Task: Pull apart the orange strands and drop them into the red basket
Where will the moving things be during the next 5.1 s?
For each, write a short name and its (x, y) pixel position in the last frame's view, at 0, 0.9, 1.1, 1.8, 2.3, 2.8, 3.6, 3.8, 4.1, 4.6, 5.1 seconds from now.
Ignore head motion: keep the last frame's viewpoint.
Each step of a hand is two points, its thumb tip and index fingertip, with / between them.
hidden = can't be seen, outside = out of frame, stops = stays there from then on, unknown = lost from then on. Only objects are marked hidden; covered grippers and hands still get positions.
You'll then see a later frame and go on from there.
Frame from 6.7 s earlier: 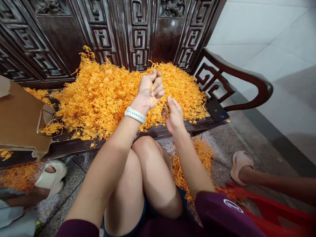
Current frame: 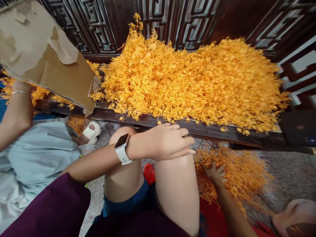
orange plastic flower strand: hidden hidden hidden hidden hidden (163, 88) (213, 119) (241, 131) (278, 149) outside (208, 111)
left hand: (195, 154)/(187, 147) (165, 121)/(166, 117) (147, 94)/(147, 86) (137, 75)/(136, 63) (153, 83)/(157, 82) (155, 81)/(148, 61) (151, 79)/(146, 64) (148, 76)/(141, 64) (167, 84)/(162, 58) (281, 105)/(255, 99) (217, 90)/(219, 88)
right hand: (203, 163)/(214, 162) (198, 168)/(201, 169) (187, 150)/(188, 153) (149, 92)/(149, 92) (153, 72)/(156, 76) (163, 84)/(169, 89) (220, 109)/(227, 121) (270, 123)/(270, 138) (301, 138)/(305, 138) unknown

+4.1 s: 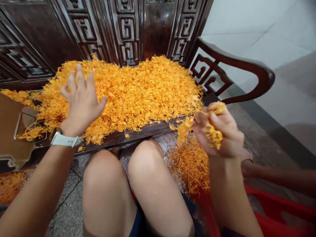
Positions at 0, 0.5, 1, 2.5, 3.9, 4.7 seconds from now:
orange plastic flower strand: (201, 124) (207, 73) (154, 111) (148, 106) (156, 125) (151, 131)
left hand: (114, 95)/(101, 72) (189, 93)/(177, 93) (154, 91)/(155, 90) (137, 83)/(133, 89) (154, 111)/(144, 118) (159, 120)/(156, 123)
right hand: (207, 112)/(209, 111) (270, 57)/(226, 65) (150, 111)/(152, 104) (160, 126)/(158, 119) (169, 100)/(162, 99) (168, 104)/(165, 99)

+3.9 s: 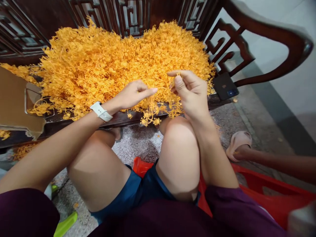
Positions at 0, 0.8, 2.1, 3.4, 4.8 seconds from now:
orange plastic flower strand: (160, 104) (155, 110) (163, 98) (137, 93) (155, 85)
left hand: (160, 89)/(149, 96) (164, 99)/(160, 102) (159, 80)/(158, 84) (143, 55)/(140, 67) (164, 68)/(164, 80)
right hand: (177, 74)/(169, 75) (176, 79)/(172, 75) (204, 88)/(188, 99) unknown

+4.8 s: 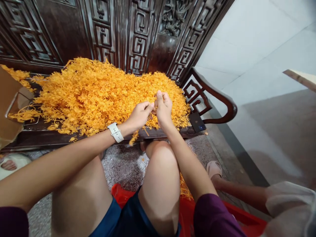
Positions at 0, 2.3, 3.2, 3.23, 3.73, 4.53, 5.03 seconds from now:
orange plastic flower strand: (148, 113) (116, 108) (149, 95) (150, 97) (155, 95) (158, 98) (147, 117)
left hand: (156, 103)/(155, 111) (129, 89)/(128, 95) (142, 75)/(141, 71) (144, 79)/(144, 76) (150, 97)/(143, 100) (152, 100)/(143, 105) (145, 110)/(137, 112)

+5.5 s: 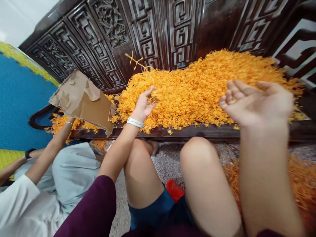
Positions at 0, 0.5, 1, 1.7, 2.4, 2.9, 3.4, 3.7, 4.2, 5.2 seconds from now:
orange plastic flower strand: (150, 89) (182, 102) (195, 110) (177, 95) (208, 99) (191, 81) (182, 94) (197, 103) (197, 102) (205, 107)
left hand: (154, 87)/(157, 91) (185, 93)/(182, 98) (196, 86)/(194, 95) (177, 86)/(175, 87) (212, 95)/(208, 91) (201, 85)/(193, 85) (185, 94)/(185, 89) (192, 104)/(195, 102) (194, 103)/(199, 104) (210, 98)/(207, 99)
right hand: (252, 85)/(232, 86) (183, 100)/(187, 99) (194, 119)/(196, 125) (244, 100)/(224, 102) (209, 102)/(210, 101) (185, 183)/(183, 182) (225, 99)/(208, 102) (204, 103)/(205, 103) (190, 172)/(192, 179) (214, 104)/(209, 108)

